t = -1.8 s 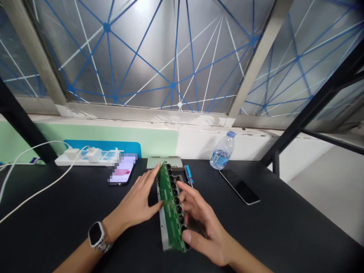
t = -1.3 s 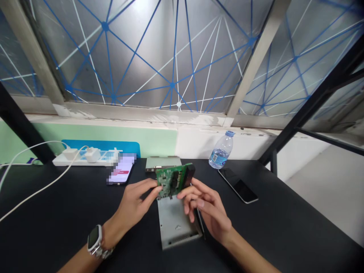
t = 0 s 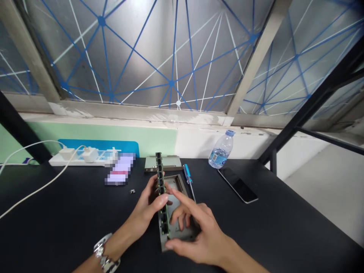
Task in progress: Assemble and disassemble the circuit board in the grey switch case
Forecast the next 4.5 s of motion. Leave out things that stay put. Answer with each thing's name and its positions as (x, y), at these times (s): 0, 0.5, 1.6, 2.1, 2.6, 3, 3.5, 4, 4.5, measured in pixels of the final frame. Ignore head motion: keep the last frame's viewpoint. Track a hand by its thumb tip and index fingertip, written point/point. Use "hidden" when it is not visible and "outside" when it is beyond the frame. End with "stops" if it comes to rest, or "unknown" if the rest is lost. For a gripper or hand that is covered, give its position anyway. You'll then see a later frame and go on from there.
green circuit board: (162, 196) (166, 194) (164, 193) (163, 194) (156, 202) (162, 202) (170, 193) (170, 203) (170, 199)
left hand: (166, 193)/(167, 176) (170, 195)/(168, 179) (167, 192)/(165, 177) (165, 191)/(164, 176) (149, 192)/(172, 183) (163, 195)/(172, 179) (157, 184)/(164, 169) (166, 199)/(170, 176) (158, 184)/(165, 173)
right hand: (168, 253)/(174, 190) (171, 242)/(177, 210) (173, 241)/(171, 242) (170, 243)/(170, 243) (172, 250)/(170, 235) (184, 219)/(185, 214) (185, 191)/(185, 187) (176, 198)/(171, 185) (176, 207)/(175, 181)

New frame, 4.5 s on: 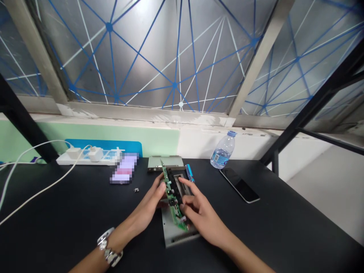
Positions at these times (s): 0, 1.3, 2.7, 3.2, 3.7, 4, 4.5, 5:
green circuit board: (173, 197) (179, 182) (174, 189) (169, 195) (164, 204) (164, 205) (169, 206) (172, 196)
left hand: (162, 183)/(169, 172) (167, 201)/(172, 179) (150, 175)/(158, 167) (159, 182)/(162, 170) (161, 180)/(173, 183) (165, 181)/(166, 172) (167, 183)/(165, 170) (157, 178)/(158, 160)
right hand: (179, 205)/(179, 180) (198, 183)/(193, 204) (195, 183)/(193, 189) (185, 196)/(179, 189) (173, 217)/(166, 215) (179, 208)/(183, 212) (178, 219)/(183, 211) (183, 201)/(181, 199)

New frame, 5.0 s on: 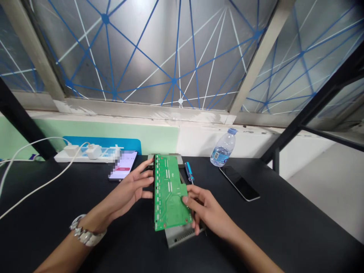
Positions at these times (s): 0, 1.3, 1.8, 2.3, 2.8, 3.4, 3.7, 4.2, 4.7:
green circuit board: (170, 193) (175, 199) (173, 193) (175, 202) (173, 204) (181, 192) (178, 196) (181, 200) (173, 199)
left hand: (156, 175)/(156, 157) (171, 182)/(173, 174) (160, 179)/(164, 168) (171, 188)/(172, 173) (173, 189)/(171, 171) (163, 179)/(162, 164) (165, 182)/(164, 163) (175, 189)/(174, 173) (167, 183)/(170, 177)
right hand: (182, 198)/(179, 197) (176, 217)/(182, 202) (186, 191)/(185, 195) (174, 203)/(167, 192) (179, 215)/(168, 184) (191, 187)/(185, 177) (183, 192)/(176, 178) (176, 216)/(168, 187) (182, 191)/(182, 189)

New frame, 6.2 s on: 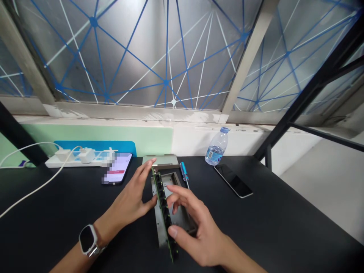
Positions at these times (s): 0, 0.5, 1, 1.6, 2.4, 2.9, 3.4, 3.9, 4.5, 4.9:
green circuit board: (163, 209) (171, 203) (166, 189) (157, 206) (173, 206) (164, 200) (166, 208) (167, 210) (169, 209) (169, 208)
grey metal switch case tray: (175, 209) (175, 209) (175, 209) (175, 209) (175, 209) (175, 209) (175, 209) (175, 209) (175, 209) (168, 210)
left hand: (156, 193)/(152, 162) (152, 191)/(163, 182) (160, 181)/(161, 188) (166, 189)/(168, 196) (160, 185)/(168, 179) (154, 176)/(156, 171) (158, 188)/(155, 177) (157, 191)/(158, 184) (157, 194)/(160, 193) (145, 183)/(146, 183)
right hand: (172, 230)/(171, 186) (189, 192)/(182, 174) (174, 207)/(173, 190) (158, 245)/(163, 185) (165, 206)/(164, 194) (175, 193)/(173, 183) (179, 198)/(179, 196) (179, 201)/(175, 189) (184, 205)/(174, 193) (187, 210)/(182, 186)

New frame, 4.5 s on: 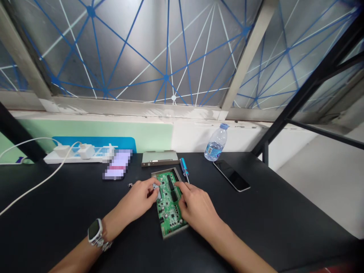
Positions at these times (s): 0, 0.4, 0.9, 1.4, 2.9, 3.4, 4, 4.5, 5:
green circuit board: (171, 202) (171, 201) (171, 201) (168, 202) (163, 202) stops
grey metal switch case tray: (172, 202) (172, 201) (172, 201) (169, 202) (165, 202) stops
blue-handled screwdriver: (187, 177) (187, 177) (187, 177) (187, 177) (190, 165) (194, 163) (194, 165) (194, 165) (172, 141)
left hand: (159, 188)/(162, 187) (147, 177)/(148, 178) (130, 183)/(133, 183) (129, 184)/(132, 186) (154, 172)/(150, 179) (156, 173)/(151, 179) (155, 173)/(150, 180) (156, 174)/(150, 179) (151, 171)/(152, 171)
right hand: (185, 199)/(175, 188) (188, 203)/(183, 181) (188, 204)/(182, 180) (183, 205)/(179, 180) (184, 164)/(188, 168) (187, 166)/(182, 167) (186, 166)/(182, 168) (185, 168)/(179, 168) (166, 148)/(166, 154)

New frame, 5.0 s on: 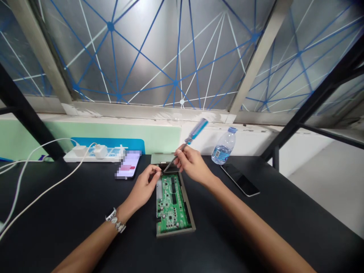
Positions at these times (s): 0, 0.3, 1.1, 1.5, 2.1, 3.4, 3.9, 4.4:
blue-handled screwdriver: (185, 145) (164, 150) stops
left hand: (161, 172)/(162, 172) (161, 174)/(165, 172) (165, 172)/(166, 167) (167, 169)/(167, 167) (165, 169)/(169, 169) (165, 168)/(167, 169) stops
right hand: (177, 151)/(176, 157) (161, 156)/(162, 161) (160, 159)/(162, 165) (159, 159)/(164, 164) (159, 161)/(162, 162) (160, 160)/(157, 156) (161, 159)/(160, 159) (160, 157)/(160, 154)

